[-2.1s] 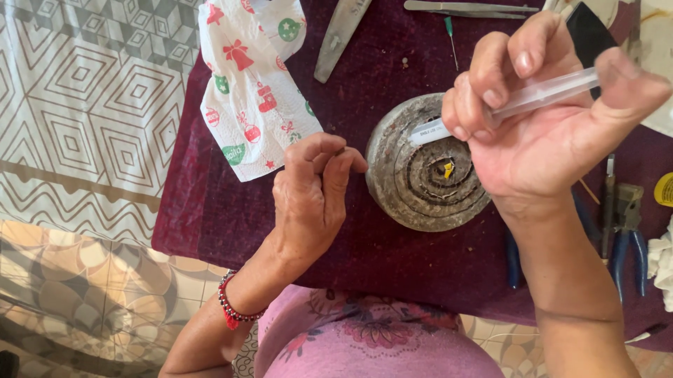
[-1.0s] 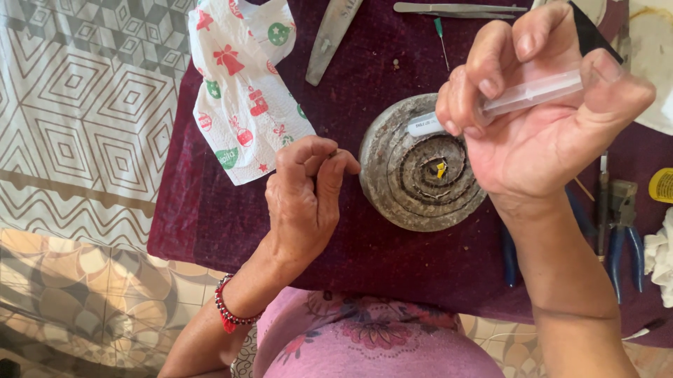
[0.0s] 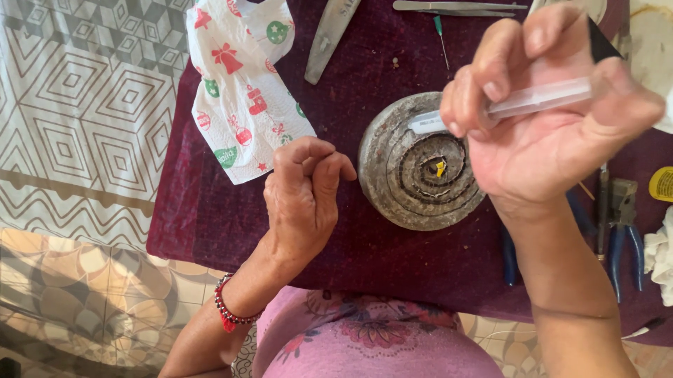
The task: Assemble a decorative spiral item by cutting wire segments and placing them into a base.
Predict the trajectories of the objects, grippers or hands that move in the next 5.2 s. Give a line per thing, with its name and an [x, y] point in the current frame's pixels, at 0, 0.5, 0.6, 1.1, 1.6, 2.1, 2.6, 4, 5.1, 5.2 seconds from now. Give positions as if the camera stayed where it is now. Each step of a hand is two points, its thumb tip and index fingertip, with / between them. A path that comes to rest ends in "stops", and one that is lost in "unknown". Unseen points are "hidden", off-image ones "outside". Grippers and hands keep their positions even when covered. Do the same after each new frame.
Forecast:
clear plastic syringe: [505, 107] [493, 115] [510, 110] [497, 108] [610, 119] [585, 93] [502, 107] [538, 119] stops
small metal wire piece: hidden hidden hidden hidden hidden hidden hidden [443, 192] [432, 181] [432, 184]
left hand: [332, 160]/[322, 153] [334, 161]/[323, 151] [332, 160]/[322, 150] [327, 163]/[320, 150] [336, 155]/[335, 149] [381, 155]/[383, 141] [406, 168]/[389, 154] [427, 201]/[434, 187] [421, 185]/[428, 194] [424, 187]/[431, 195]
right hand: [620, 69]/[531, 54] [588, 82]/[522, 63] [618, 81]/[544, 60] [590, 76]/[523, 55] outside/[638, 105] [594, 105]/[562, 72] [503, 114]/[519, 88] [450, 195]/[453, 186] [441, 193]/[440, 181] [442, 192]/[440, 187]

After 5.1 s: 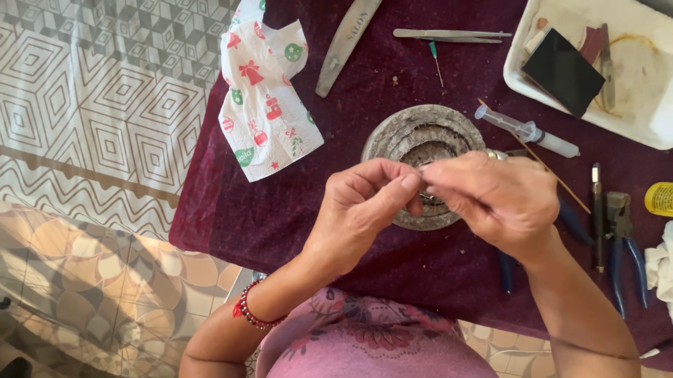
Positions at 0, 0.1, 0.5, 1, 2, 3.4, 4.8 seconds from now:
blue and yellow cutting pliers: [568, 220] [568, 220] [568, 220] [568, 220] [568, 220] [563, 224] [587, 257]
small metal wire piece: [423, 174] [423, 177] [440, 181] [437, 179] [478, 196] hidden hidden
left hand: [413, 177]/[421, 187] [416, 179]/[423, 188] [423, 194]/[436, 182] [427, 197]/[433, 186] [459, 205]/[470, 197] [464, 194]/[481, 203] [459, 210]/[487, 215]
right hand: [430, 184]/[430, 174] [432, 183]/[430, 179] [443, 180]/[450, 179] [438, 187]/[444, 184] [487, 207]/[483, 201] [545, 244]/[556, 215] [535, 253]/[536, 237]

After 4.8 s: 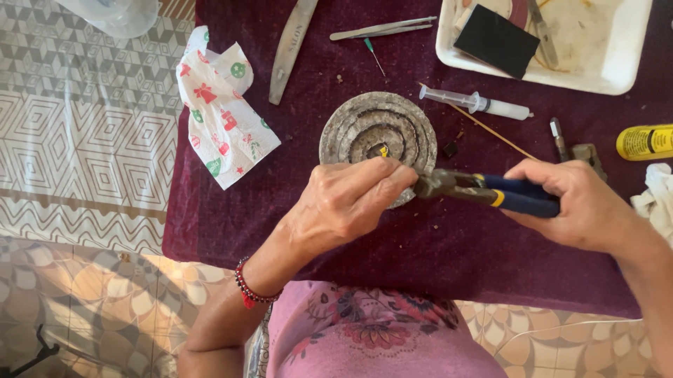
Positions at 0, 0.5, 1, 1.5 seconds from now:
blue and yellow cutting pliers: [486, 190] [528, 167] [477, 159] [477, 159]
left hand: [382, 173]/[410, 175] [380, 173]/[380, 167] [362, 164]/[360, 159] [364, 169]/[361, 161]
right hand: [500, 214]/[498, 199] [524, 211]/[559, 176] [486, 216]/[553, 165] [397, 184]/[395, 177]

